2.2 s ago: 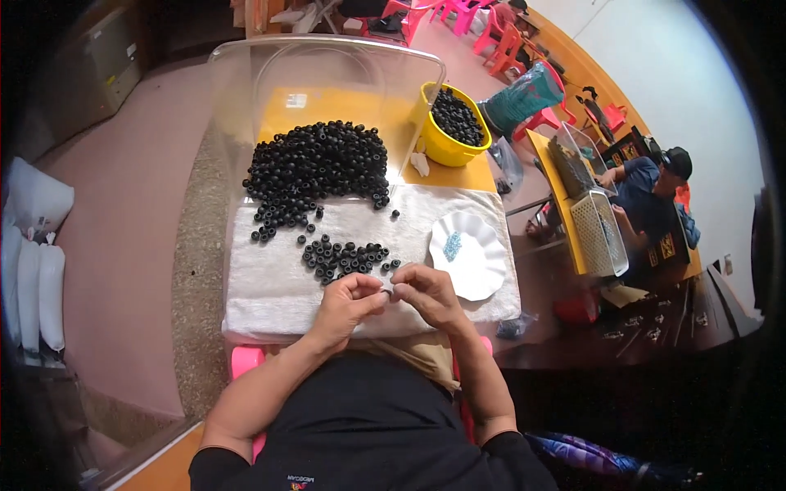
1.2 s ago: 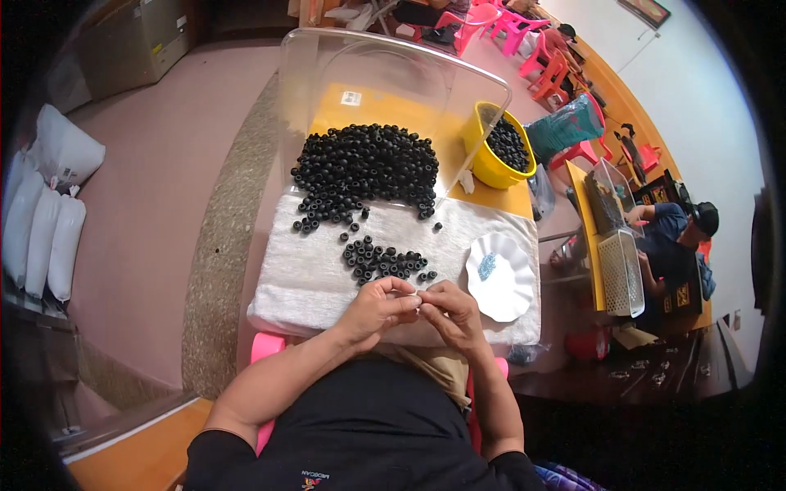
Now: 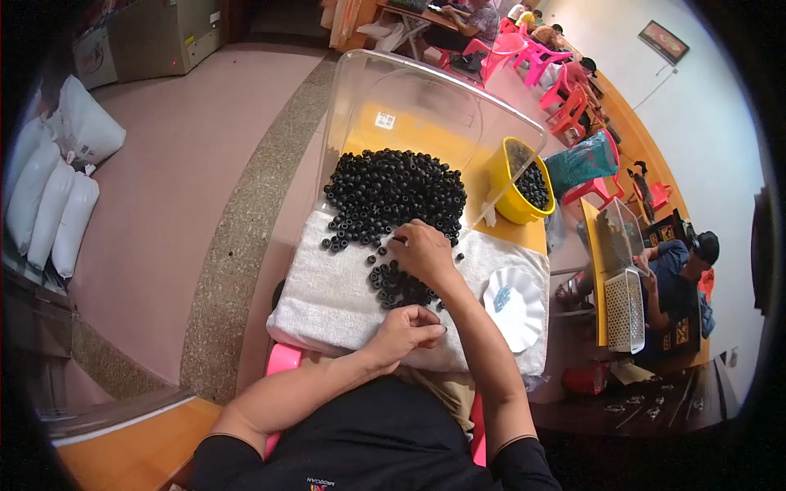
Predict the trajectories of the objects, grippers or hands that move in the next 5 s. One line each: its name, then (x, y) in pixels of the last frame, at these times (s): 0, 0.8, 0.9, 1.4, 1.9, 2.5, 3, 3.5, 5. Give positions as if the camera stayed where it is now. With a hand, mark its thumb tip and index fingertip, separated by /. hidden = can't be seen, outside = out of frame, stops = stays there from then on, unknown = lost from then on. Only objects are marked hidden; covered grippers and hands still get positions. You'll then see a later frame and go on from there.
small black bead: hidden hidden hidden (438, 315) (443, 322) (448, 331) (442, 328) (440, 330) hidden
right hand: (400, 243)/(401, 237) (415, 242)/(415, 236) (425, 249)/(424, 245) (443, 315)/(442, 309) (444, 324)/(442, 318) (453, 330)/(450, 326) (446, 333)/(445, 329) (447, 338)/(451, 325) (526, 234)/(531, 229)

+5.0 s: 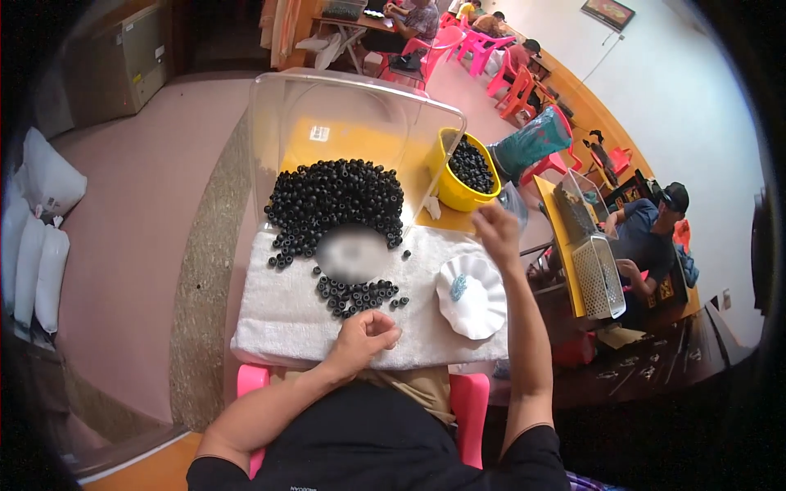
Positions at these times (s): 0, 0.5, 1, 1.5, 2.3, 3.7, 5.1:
small black bead: hidden hidden hidden (336, 241) (396, 320) hidden hidden
left hand: (397, 333)/(392, 327) (398, 331)/(395, 329) (401, 333)/(398, 330) (402, 333)/(401, 329) (386, 317)/(392, 313) (386, 324)/(385, 320) (390, 326)/(386, 323)
right hand: (472, 219)/(476, 214) (427, 247)/(429, 240) (342, 254)/(343, 241) (338, 247)/(341, 238) (392, 328)/(394, 313) (438, 313)/(439, 304) (471, 296)/(472, 285)

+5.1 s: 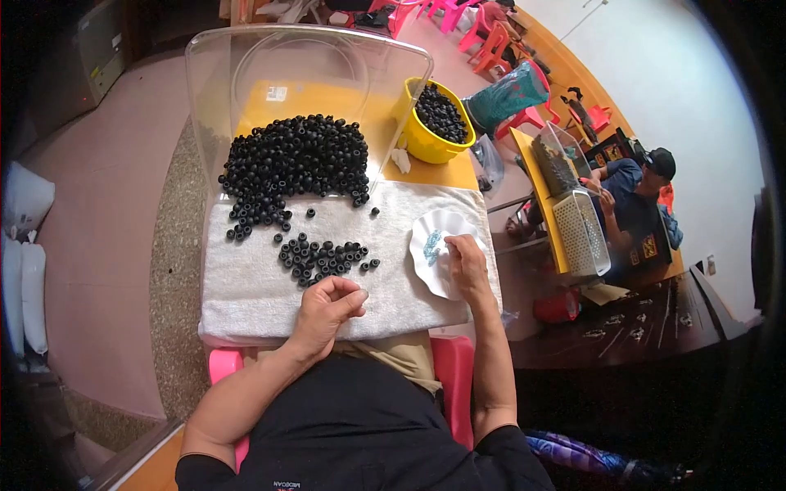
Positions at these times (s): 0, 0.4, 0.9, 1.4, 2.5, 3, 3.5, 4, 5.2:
tiny light blue ring: hidden (448, 254) (445, 255) (444, 260) (374, 298) stops
left hand: (360, 294)/(357, 290) (361, 294)/(357, 291) (361, 295)/(359, 291) (362, 294)/(364, 290) (372, 302)/(374, 303) (370, 300)/(370, 300) stops
right hand: (448, 254)/(448, 242) (446, 251)/(448, 244) (448, 250)/(445, 245) (446, 254)/(446, 249) (382, 306)/(382, 300) (379, 292)/(373, 306) (379, 294)/(371, 298) (381, 297)/(377, 294) (379, 299)/(376, 293)

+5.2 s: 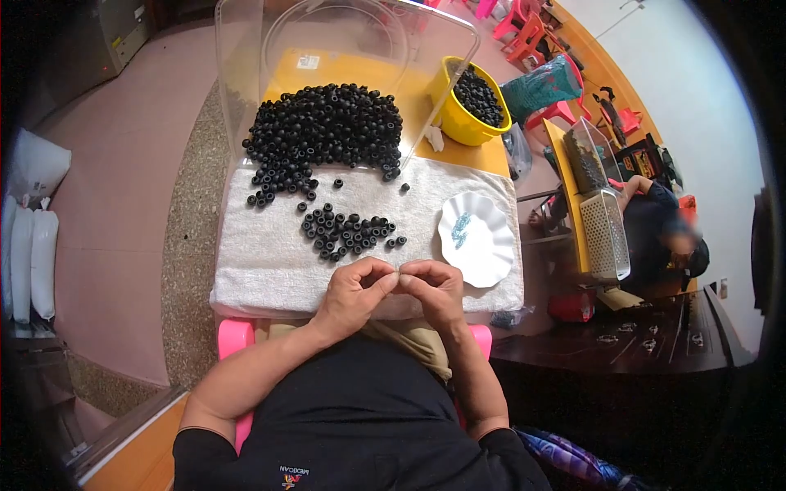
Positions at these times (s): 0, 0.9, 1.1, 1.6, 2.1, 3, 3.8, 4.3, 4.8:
right hand: (403, 279)/(401, 272) (419, 279)/(419, 259) (404, 287)/(401, 274) (407, 280)/(407, 275) (408, 280)/(405, 280) (408, 291)/(401, 281) (401, 188)/(402, 178) (390, 192)/(383, 177) (381, 192)/(379, 184)

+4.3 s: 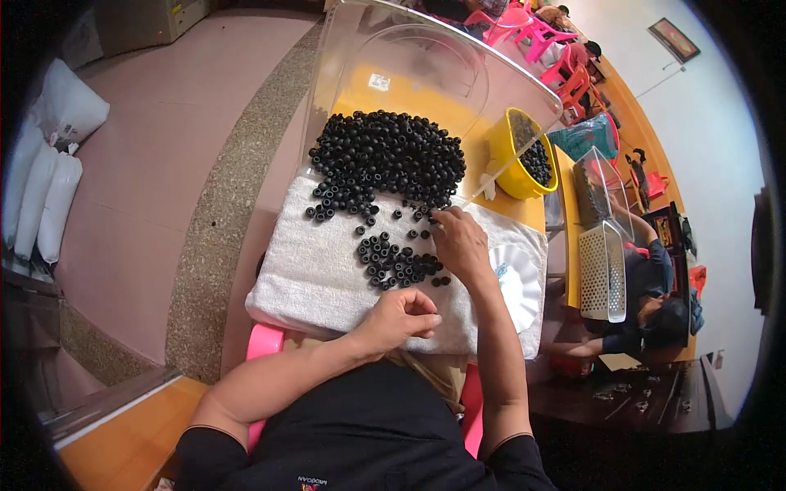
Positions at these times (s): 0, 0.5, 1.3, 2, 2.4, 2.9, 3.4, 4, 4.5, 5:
small black bead: hidden hidden hidden (439, 295) (440, 312) (439, 320) (434, 308) (432, 308) hidden hidden
right hand: (441, 231)/(437, 215) (432, 229)/(430, 220) (422, 235)/(423, 230) (448, 292)/(444, 284) (446, 315)/(441, 310) (446, 323)/(441, 320) (440, 313)/(439, 303) (431, 319)/(438, 303) (436, 319)/(445, 304) (544, 174)/(552, 167)

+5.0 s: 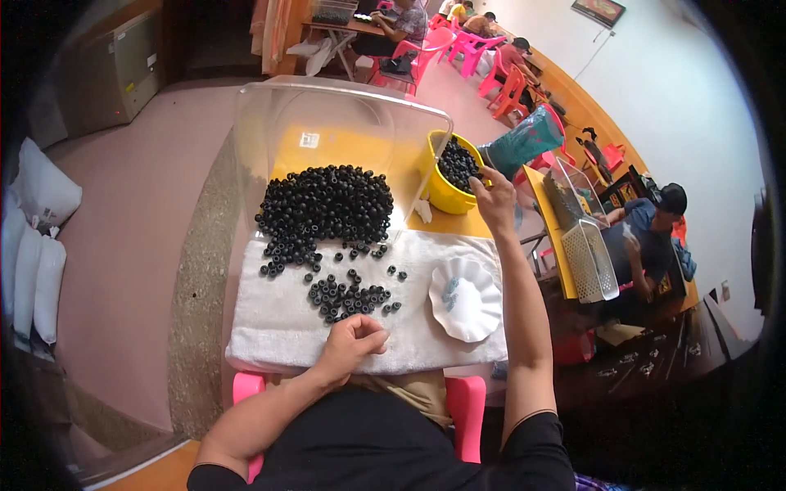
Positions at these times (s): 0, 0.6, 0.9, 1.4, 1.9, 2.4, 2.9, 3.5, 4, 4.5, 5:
small black bead: (392, 270) (391, 266) (391, 271) (380, 323) hidden hidden hidden hidden hidden hidden hidden
right hand: (472, 182)/(480, 173) (399, 274)/(398, 264) (396, 278)/(395, 268) (395, 332)/(386, 319) (389, 344)/(378, 325) (388, 338)/(393, 328) (468, 296)/(464, 290) (462, 300)/(462, 298) stops

